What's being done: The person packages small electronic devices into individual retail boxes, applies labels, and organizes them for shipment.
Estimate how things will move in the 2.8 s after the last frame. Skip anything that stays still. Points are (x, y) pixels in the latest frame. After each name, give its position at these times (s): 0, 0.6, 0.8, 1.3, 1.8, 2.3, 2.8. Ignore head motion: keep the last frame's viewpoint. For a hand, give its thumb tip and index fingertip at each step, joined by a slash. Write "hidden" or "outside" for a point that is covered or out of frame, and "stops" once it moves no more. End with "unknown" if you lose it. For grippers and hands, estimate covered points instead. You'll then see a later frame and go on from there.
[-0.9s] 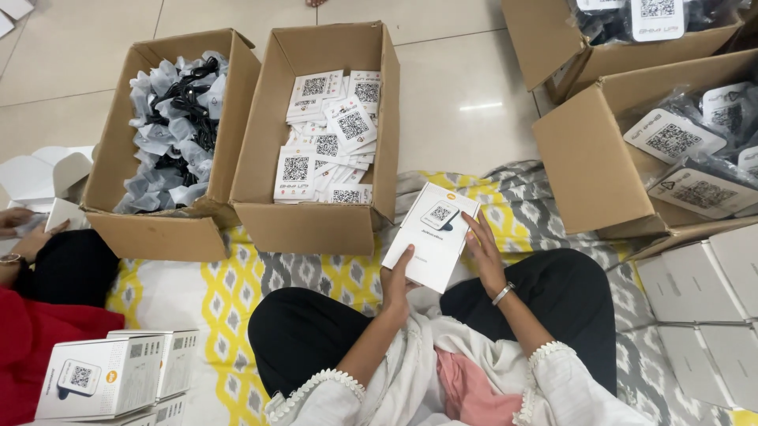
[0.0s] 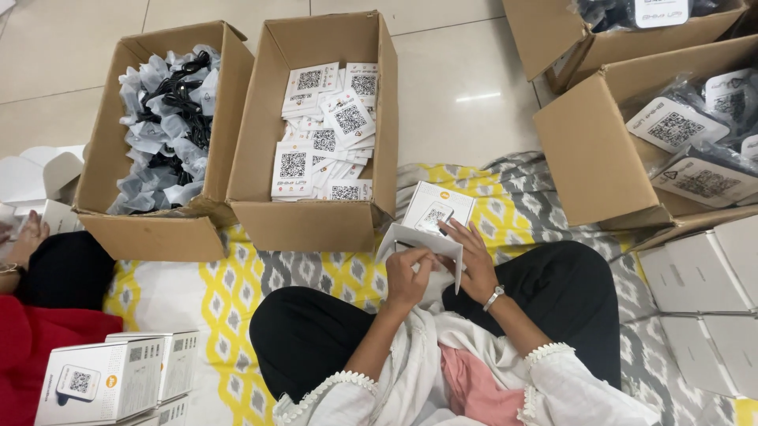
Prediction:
left hand: (431, 254)/(435, 260) (448, 272)/(432, 247) (448, 268)/(431, 243) (444, 266)/(429, 247) (435, 269)/(430, 271) (438, 268)/(432, 275) (475, 249)/(471, 244)
right hand: (442, 263)/(437, 244) (455, 241)/(460, 233) (461, 232)/(466, 233) (482, 178)/(486, 170) (436, 259)/(429, 238) (438, 258)/(425, 246) (481, 228)/(470, 214)

